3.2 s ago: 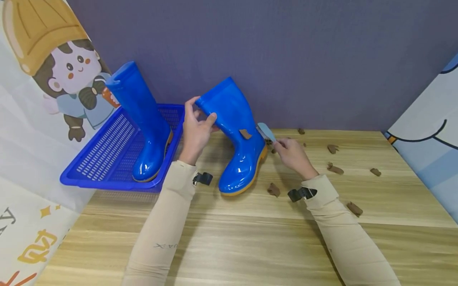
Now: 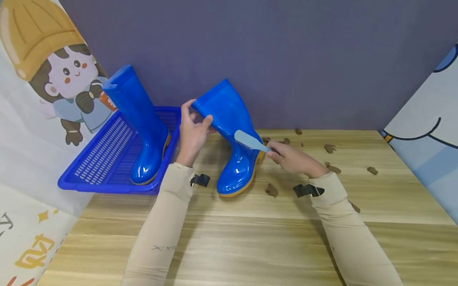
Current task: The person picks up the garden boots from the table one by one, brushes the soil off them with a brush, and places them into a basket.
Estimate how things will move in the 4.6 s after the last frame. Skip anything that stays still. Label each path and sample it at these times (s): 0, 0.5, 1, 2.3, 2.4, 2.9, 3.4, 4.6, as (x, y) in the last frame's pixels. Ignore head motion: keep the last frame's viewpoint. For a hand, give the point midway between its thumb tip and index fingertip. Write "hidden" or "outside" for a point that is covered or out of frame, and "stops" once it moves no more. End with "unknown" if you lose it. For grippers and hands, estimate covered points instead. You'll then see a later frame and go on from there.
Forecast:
light blue brush: (256, 145) (265, 139) (257, 137) (256, 138) (252, 143) (257, 143) (263, 141) (284, 134)
brown soil clump: (242, 134) (242, 134) (242, 134) (242, 134) (242, 134) (244, 135) (245, 135) (303, 165)
right hand: (270, 156) (276, 151) (271, 151) (271, 152) (269, 156) (270, 157) (274, 155) (294, 146)

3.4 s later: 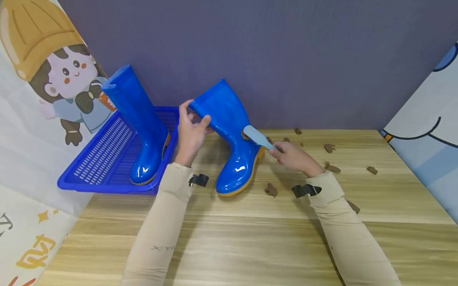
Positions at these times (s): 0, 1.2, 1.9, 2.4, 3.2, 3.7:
blue rubber boot: (233, 137) (235, 138) (236, 137) (240, 136) (239, 134) (195, 95)
light blue brush: (263, 141) (284, 133) (286, 129) (287, 128) (288, 128) (291, 127)
brown soil clump: (245, 135) (302, 165) stops
left hand: (202, 106) (203, 106) (217, 117) (238, 139) (233, 138) (200, 112)
right hand: (274, 154) (294, 145) (298, 141) (298, 141) stops

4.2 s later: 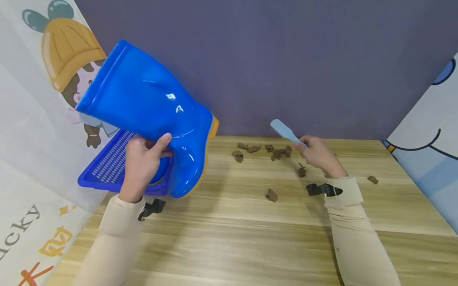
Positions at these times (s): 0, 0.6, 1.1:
blue rubber boot: (161, 113) (100, 128) (84, 126)
left hand: (163, 127) (100, 142) (80, 134)

